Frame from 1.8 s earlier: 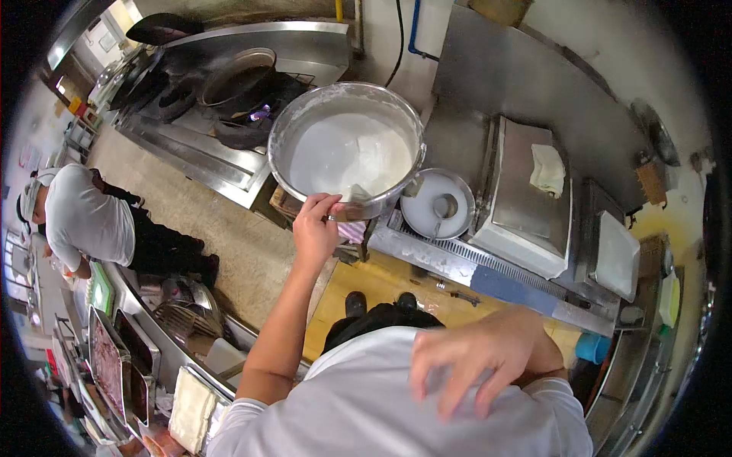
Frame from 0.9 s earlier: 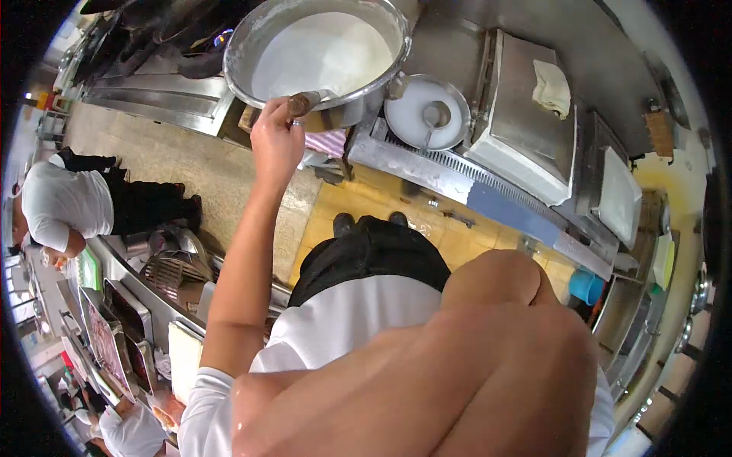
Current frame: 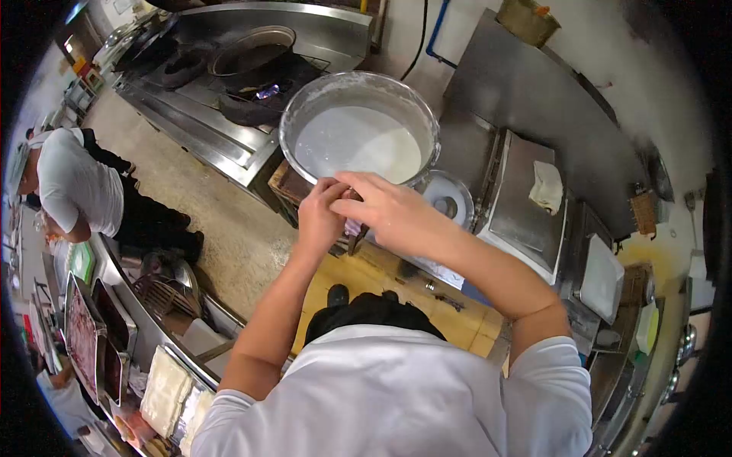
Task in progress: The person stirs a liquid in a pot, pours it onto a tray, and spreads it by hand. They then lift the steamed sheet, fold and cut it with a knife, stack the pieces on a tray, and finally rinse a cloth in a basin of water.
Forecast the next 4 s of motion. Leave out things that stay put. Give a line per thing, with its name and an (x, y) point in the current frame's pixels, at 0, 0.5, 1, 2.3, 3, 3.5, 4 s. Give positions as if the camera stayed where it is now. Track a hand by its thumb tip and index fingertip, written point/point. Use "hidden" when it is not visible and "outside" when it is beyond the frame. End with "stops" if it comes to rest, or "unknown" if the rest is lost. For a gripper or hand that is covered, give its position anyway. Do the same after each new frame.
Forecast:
wooden-handled metal stirring ladle: (378, 173) (403, 152) (401, 183) (418, 162) (477, 170) stops
stainless steel steamer lid: (524, 206) (524, 206) (524, 206) (524, 206) (524, 206) (524, 206) (559, 193)
small pale towel: (547, 186) (547, 186) (547, 186) (547, 186) (547, 186) (550, 185) (582, 182)
left hand: (346, 196)/(350, 184) (353, 192)/(351, 185) (351, 193)/(351, 184) (352, 194)/(349, 187) (452, 245)/(453, 235) (529, 258)/(530, 249) (503, 286)/(503, 277)
right hand: (366, 215)/(339, 200) (428, 147)/(434, 142) (434, 189)/(433, 185) (457, 176)/(464, 174) (534, 205)/(540, 199) (553, 184)/(557, 185) (581, 187)/(585, 184)

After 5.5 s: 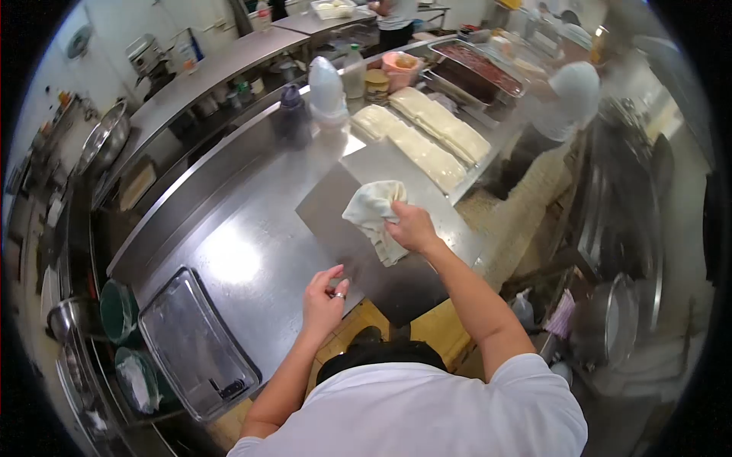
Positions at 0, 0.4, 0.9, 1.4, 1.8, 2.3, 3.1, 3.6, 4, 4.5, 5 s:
stainless steel steamer lid: (389, 231) (371, 222) (364, 213) stops
small pale towel: (377, 217) (357, 199) (362, 189) stops
white steaming cloth with rice sheet: (518, 454) (518, 454) (518, 454) (518, 454) (518, 454) (518, 454) (518, 454) outside outside outside outside
left hand: (345, 284)/(342, 269) (321, 304)/(313, 291) (345, 284)/(343, 271) (460, 344)/(466, 335) (485, 430)/(490, 425) outside/(520, 455) (575, 435)/(574, 431) (571, 446)/(571, 443) (583, 440)/(584, 441) (609, 429)/(615, 431) (601, 360)/(602, 357)
right hand: (387, 222)/(398, 215) (365, 195)/(371, 188) (407, 229)/(414, 223) (467, 360)/(475, 356) (484, 454)/(488, 452) outside outside outside outside unknown

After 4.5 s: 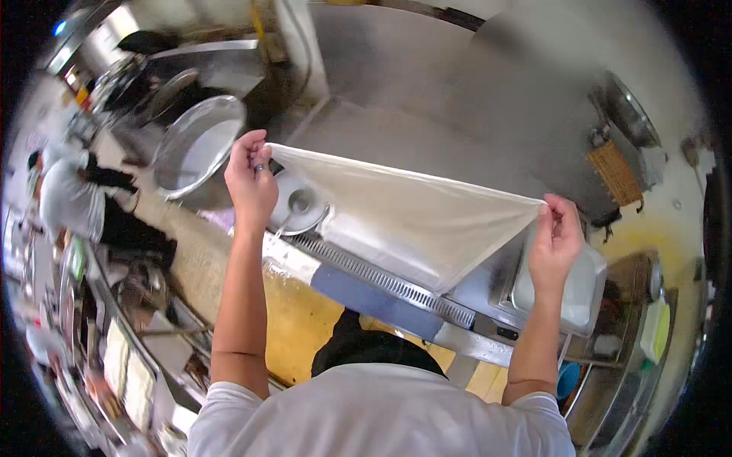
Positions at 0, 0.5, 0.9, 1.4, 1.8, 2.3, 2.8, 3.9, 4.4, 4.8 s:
white steaming cloth with rice sheet: (403, 217) (234, 364) outside outside outside outside outside outside outside outside
left hand: (261, 155)/(262, 140) (113, 408)/(111, 406) unknown
right hand: (546, 210)/(547, 201) (354, 451)/outside unknown

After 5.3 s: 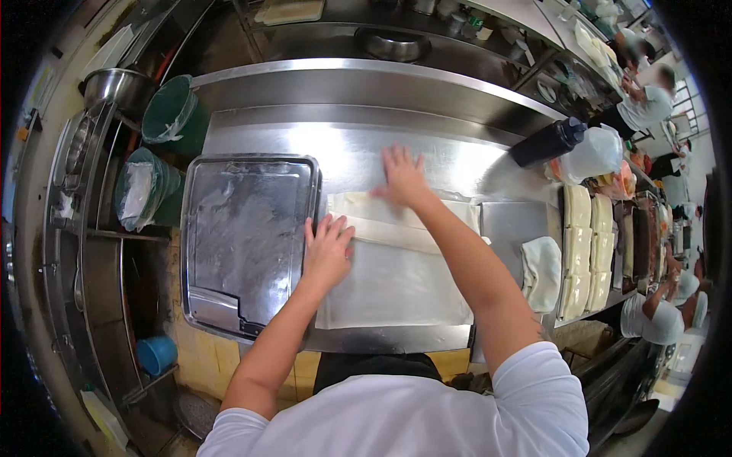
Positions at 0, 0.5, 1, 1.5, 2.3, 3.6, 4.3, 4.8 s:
white steaming cloth with rice sheet: (395, 263) (392, 258) (397, 265) (399, 283) (405, 299) (405, 299) hidden hidden
left hand: (347, 250)/(352, 230) (343, 243)/(347, 225) (336, 215)/(337, 214) (326, 341)/(329, 339) (385, 230)/(383, 207) outside outside outside
right hand: (373, 191)/(389, 148) (363, 147)/(389, 122) (441, 239)/(444, 218) (458, 331)/(455, 322) (407, 364)/(418, 347) outside outside outside

